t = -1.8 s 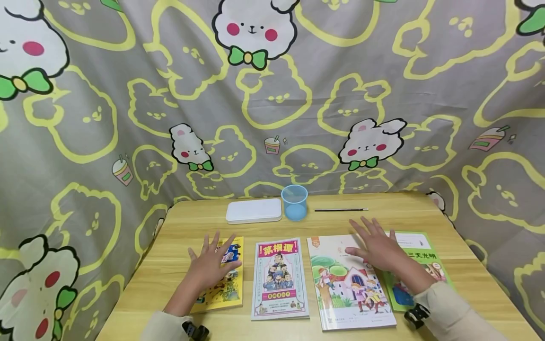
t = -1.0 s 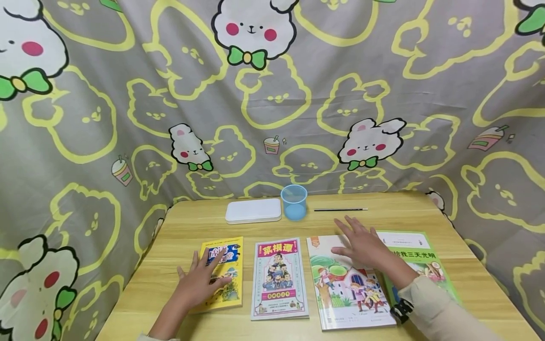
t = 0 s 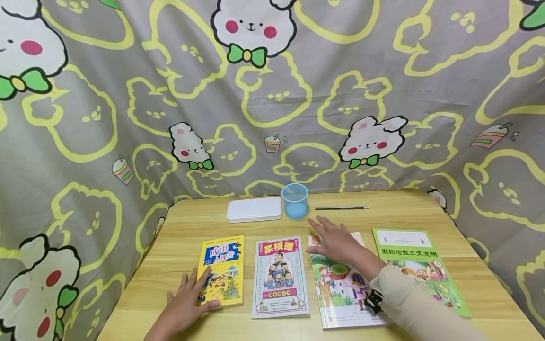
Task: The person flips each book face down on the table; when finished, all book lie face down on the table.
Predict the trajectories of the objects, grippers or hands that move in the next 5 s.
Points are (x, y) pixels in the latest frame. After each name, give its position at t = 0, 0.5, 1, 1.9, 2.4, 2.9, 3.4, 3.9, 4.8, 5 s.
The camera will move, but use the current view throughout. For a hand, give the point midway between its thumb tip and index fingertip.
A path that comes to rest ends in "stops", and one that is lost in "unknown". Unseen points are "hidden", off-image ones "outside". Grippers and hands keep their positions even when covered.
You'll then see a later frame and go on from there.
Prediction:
right hand: (309, 236) (295, 236) (282, 237) (260, 239) (250, 240) (241, 241) (238, 244) stops

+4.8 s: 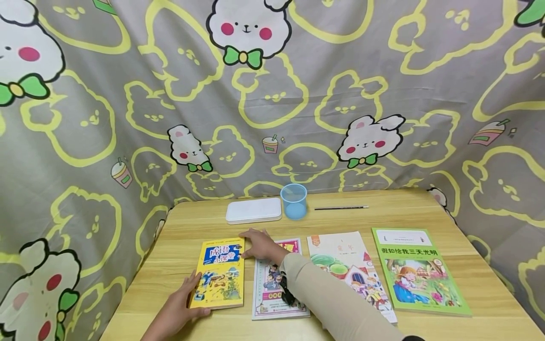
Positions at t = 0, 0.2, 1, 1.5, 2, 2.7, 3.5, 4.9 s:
left hand: (205, 293) (205, 292) (200, 282) (200, 280) (202, 278) (206, 278) (211, 279) (217, 285)
right hand: (239, 248) (239, 247) (239, 247) (239, 247) (238, 248) (227, 244) (218, 229) (221, 232)

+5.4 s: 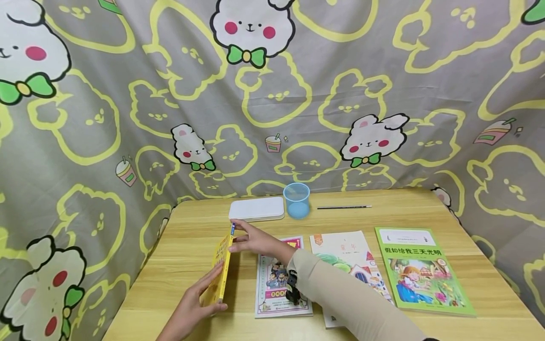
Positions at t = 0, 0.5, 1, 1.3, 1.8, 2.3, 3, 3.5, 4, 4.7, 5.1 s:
left hand: (225, 286) (228, 290) (234, 294) (236, 297) stops
right hand: (228, 234) (233, 238) (240, 245) (241, 247) (244, 250) (244, 251) (246, 253) (250, 249) (259, 249) (277, 245) (286, 244)

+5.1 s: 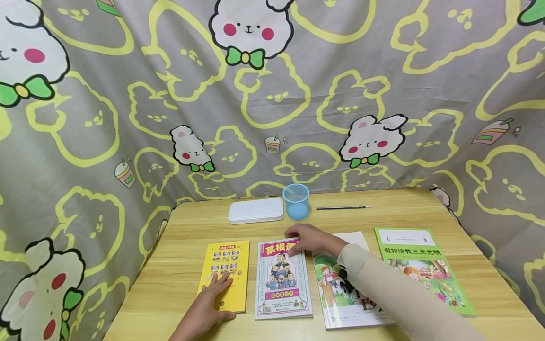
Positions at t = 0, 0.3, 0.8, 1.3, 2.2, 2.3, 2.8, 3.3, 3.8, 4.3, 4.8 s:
right hand: (286, 245) (292, 244) (295, 245) stops

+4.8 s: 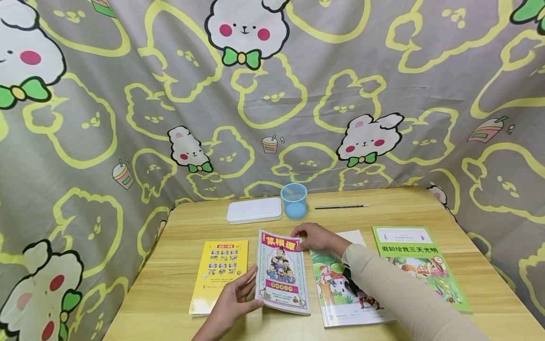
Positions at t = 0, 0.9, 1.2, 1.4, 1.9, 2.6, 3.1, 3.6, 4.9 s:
pale blue book with pink title: (282, 270) (282, 268) (283, 267) (283, 267) (280, 267) (267, 266) (257, 265) (261, 265) (272, 266)
left hand: (261, 285) (265, 283) (266, 282) (266, 283) (267, 282) (265, 279) (265, 278) (269, 277) (284, 287)
right hand: (294, 246) (291, 245) (286, 243) (281, 240) (268, 231) (260, 224) (260, 225) (265, 226) (279, 230)

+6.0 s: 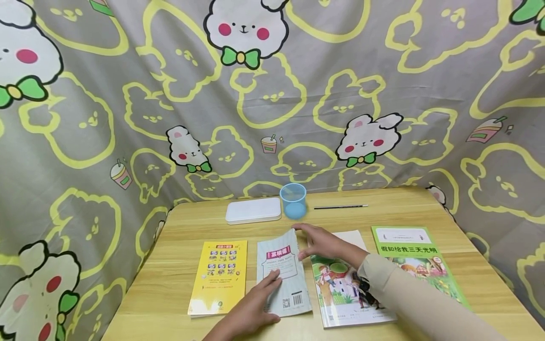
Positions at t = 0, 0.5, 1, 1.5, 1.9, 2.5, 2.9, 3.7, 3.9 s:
right hand: (295, 243) (299, 248) (296, 251) (296, 251) (297, 249) (307, 245) (320, 243) (344, 240) (345, 240)

